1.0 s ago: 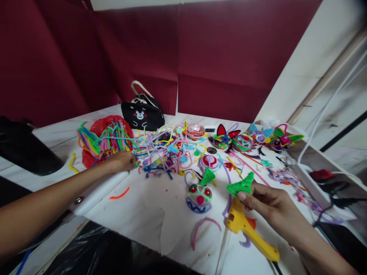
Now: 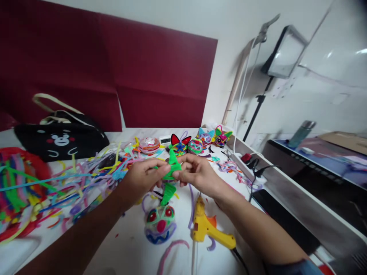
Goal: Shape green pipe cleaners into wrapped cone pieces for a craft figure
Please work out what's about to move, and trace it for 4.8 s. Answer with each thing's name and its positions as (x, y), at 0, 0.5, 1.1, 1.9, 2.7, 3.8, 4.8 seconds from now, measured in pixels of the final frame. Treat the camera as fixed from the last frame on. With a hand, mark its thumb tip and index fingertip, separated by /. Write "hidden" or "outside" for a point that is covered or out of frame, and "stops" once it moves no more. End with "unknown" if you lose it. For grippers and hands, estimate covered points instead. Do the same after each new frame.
green pipe cleaner cone: (173, 166) (172, 174) (165, 163) (168, 180) (168, 179) (151, 155) (166, 163)
short green pipe cleaner: hidden hidden (178, 164) (175, 165) (175, 165) (168, 161) (172, 170)
left hand: (170, 169)/(169, 173) (169, 172)/(169, 177) (163, 165)/(161, 156) (170, 170)/(167, 181) (171, 170)/(168, 179) (151, 155)/(151, 163) (166, 167)/(171, 170)
right hand: (171, 177)/(176, 167) (174, 169)/(171, 168) (180, 160)/(181, 160) (185, 166)/(178, 161) (179, 163)/(182, 162) (185, 166)/(183, 166) (177, 173)/(177, 175)

